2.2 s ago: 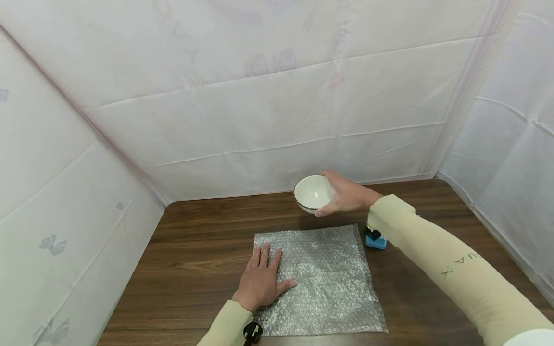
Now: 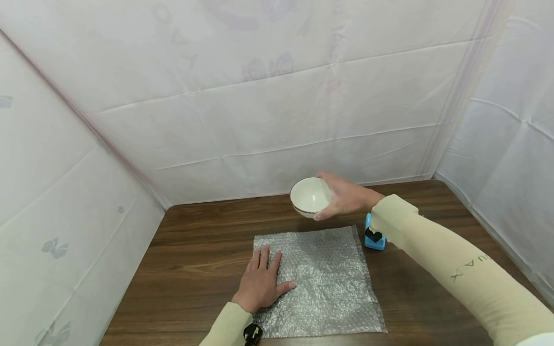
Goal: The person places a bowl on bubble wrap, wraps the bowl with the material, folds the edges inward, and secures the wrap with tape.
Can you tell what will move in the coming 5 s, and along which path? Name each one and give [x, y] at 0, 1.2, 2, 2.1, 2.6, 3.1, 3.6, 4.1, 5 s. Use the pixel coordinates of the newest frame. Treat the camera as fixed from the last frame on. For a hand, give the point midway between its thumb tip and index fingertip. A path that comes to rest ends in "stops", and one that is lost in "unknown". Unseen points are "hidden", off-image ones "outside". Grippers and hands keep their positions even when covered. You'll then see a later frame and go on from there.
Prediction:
white ceramic bowl: [311, 197] [310, 203] [311, 207] [311, 207] [309, 211] [309, 213] [310, 216] [308, 218] [309, 223]
right hand: [308, 197] [307, 201] [307, 206] [307, 207] [305, 211] [305, 213] [305, 215] [304, 216] [305, 222]

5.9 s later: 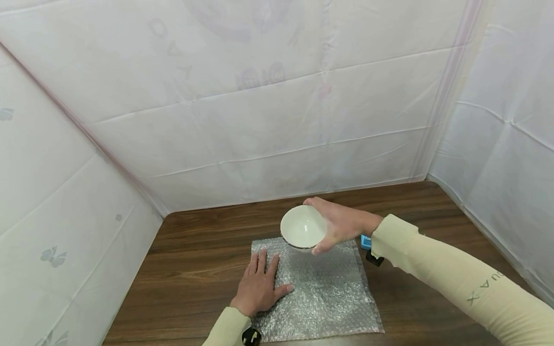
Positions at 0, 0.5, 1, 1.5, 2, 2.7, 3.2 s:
white ceramic bowl: [304, 228] [304, 230] [305, 233] [305, 235] [305, 235] stops

